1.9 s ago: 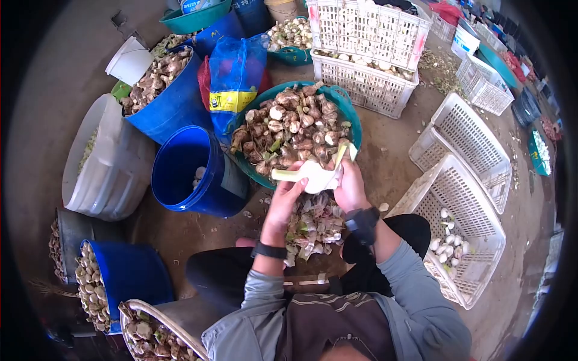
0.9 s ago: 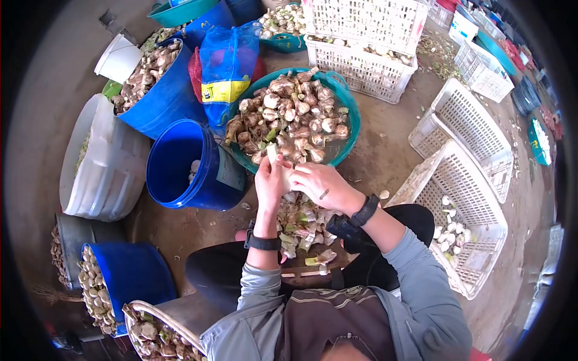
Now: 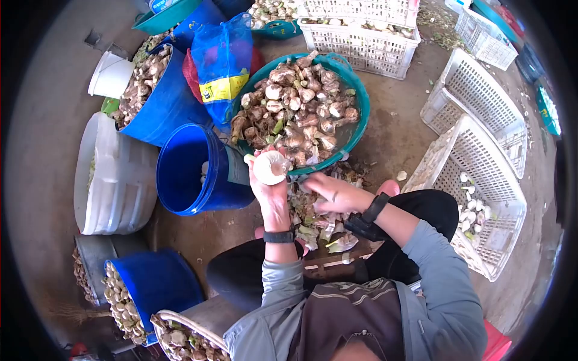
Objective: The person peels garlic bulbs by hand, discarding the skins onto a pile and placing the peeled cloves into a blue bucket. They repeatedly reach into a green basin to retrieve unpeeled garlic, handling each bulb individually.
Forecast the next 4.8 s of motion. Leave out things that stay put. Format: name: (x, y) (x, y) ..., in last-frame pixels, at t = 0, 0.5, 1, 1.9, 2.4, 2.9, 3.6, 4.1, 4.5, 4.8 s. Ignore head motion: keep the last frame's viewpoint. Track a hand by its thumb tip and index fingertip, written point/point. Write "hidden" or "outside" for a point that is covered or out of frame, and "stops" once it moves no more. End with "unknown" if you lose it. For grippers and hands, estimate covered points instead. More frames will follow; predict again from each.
garlic bulb: (270, 168) (194, 163) (200, 184) (200, 184) hidden hidden hidden hidden hidden hidden
garlic bulb: hidden hidden (300, 134) (316, 160) (311, 166) (307, 172) (299, 174) (311, 173) (270, 175) (290, 179)
left hand: (251, 160)/(258, 153) (179, 147)/(171, 146) (303, 145)/(281, 124) (328, 176)/(306, 149) (310, 177)/(294, 152) (283, 163)/(300, 153) (268, 168)/(293, 149) (298, 170)/(305, 154) (258, 171)/(267, 158) (273, 165)/(286, 162)
right hand: (313, 202)/(309, 188) (305, 147)/(305, 144) (301, 122)/(298, 124) (324, 152)/(328, 152) (325, 157)/(318, 164) (320, 160)/(315, 162) (321, 168)/(313, 171) (340, 139)/(330, 138) (341, 171)/(338, 168) (294, 172)/(292, 167)

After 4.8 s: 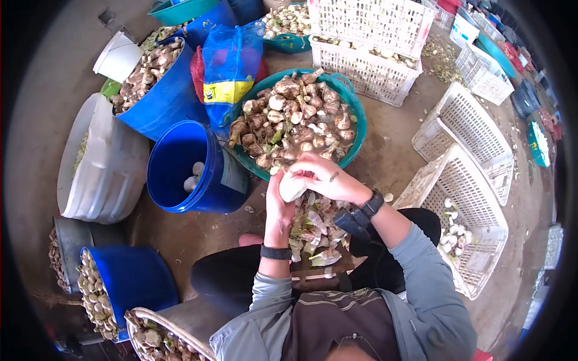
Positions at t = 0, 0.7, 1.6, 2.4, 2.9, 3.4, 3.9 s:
garlic bulb: hidden hidden (317, 178) (305, 178) (316, 182) (278, 174) hidden
left hand: (276, 171)/(288, 170) (298, 171)/(291, 146) (326, 187)/(304, 158) (310, 179)/(297, 164) (312, 178)/(310, 171) (261, 165)/(270, 158) (275, 150)/(268, 134)
right hand: (299, 178)/(297, 174) (322, 157)/(320, 153) (329, 168)/(321, 169) (326, 174)/(319, 170) (354, 150)/(342, 153) (338, 205)/(340, 204) (336, 145)/(338, 141)

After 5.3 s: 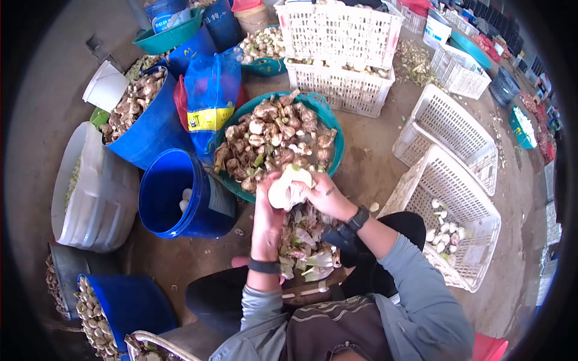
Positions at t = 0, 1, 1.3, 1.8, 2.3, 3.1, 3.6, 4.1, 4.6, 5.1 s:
garlic bulb: (286, 190) (269, 196) (256, 193) hidden hidden hidden hidden hidden hidden hidden
garlic bulb: hidden hidden hidden hidden (273, 166) (290, 193) (285, 198) (293, 197) (259, 201) (241, 197)
left hand: (262, 177)/(280, 173) (257, 190)/(265, 181) (241, 186)/(250, 179) (220, 166)/(213, 154) (284, 170)/(262, 152) (277, 191)/(294, 187) (287, 193)/(277, 193) (280, 194)/(281, 186) (244, 194)/(257, 184) (227, 191)/(235, 184)
right hand: (294, 182)/(291, 180) (322, 152)/(316, 162) (278, 204)/(276, 196) (319, 163)/(315, 160) (275, 156)/(272, 152) (299, 185)/(296, 189) (295, 192)/(291, 181) (307, 181)/(299, 184) (284, 211)/(284, 201) (268, 208)/(270, 207)

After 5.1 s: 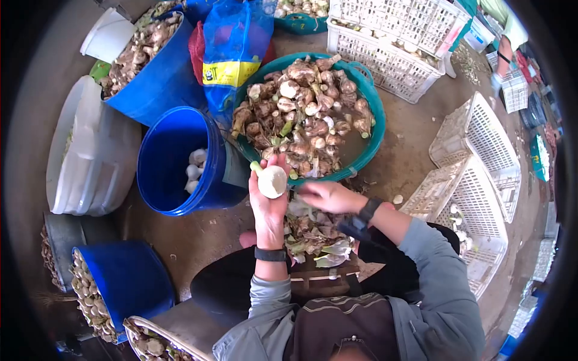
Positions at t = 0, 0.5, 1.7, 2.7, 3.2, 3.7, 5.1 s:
garlic bulb: hidden hidden (331, 177) (350, 194) (347, 202) (390, 178) hidden
left hand: (254, 171)/(265, 164) (226, 136)/(216, 121) (341, 192)/(322, 163) (321, 188)/(337, 184) (326, 185)/(340, 178) (379, 162)/(396, 157) (347, 203)/(336, 168)
right hand: (304, 199)/(304, 195) (332, 156)/(337, 156) (337, 173)/(334, 171) (358, 193)/(350, 192) (382, 169)/(378, 182) (339, 215)/(338, 212) (349, 187)/(348, 187)

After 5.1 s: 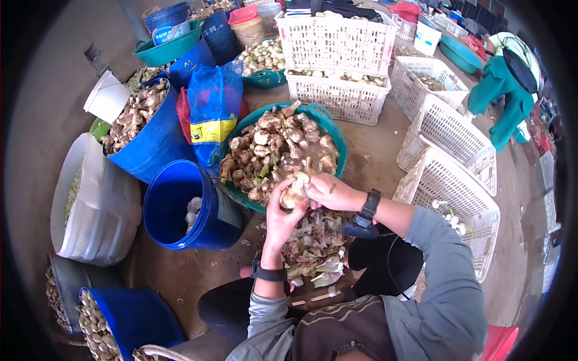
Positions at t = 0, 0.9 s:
garlic bulb: (294, 192) (308, 192)
left hand: (304, 200)/(291, 177) (298, 190)/(298, 188)
right hand: (304, 189)/(306, 192) (318, 189)/(310, 181)

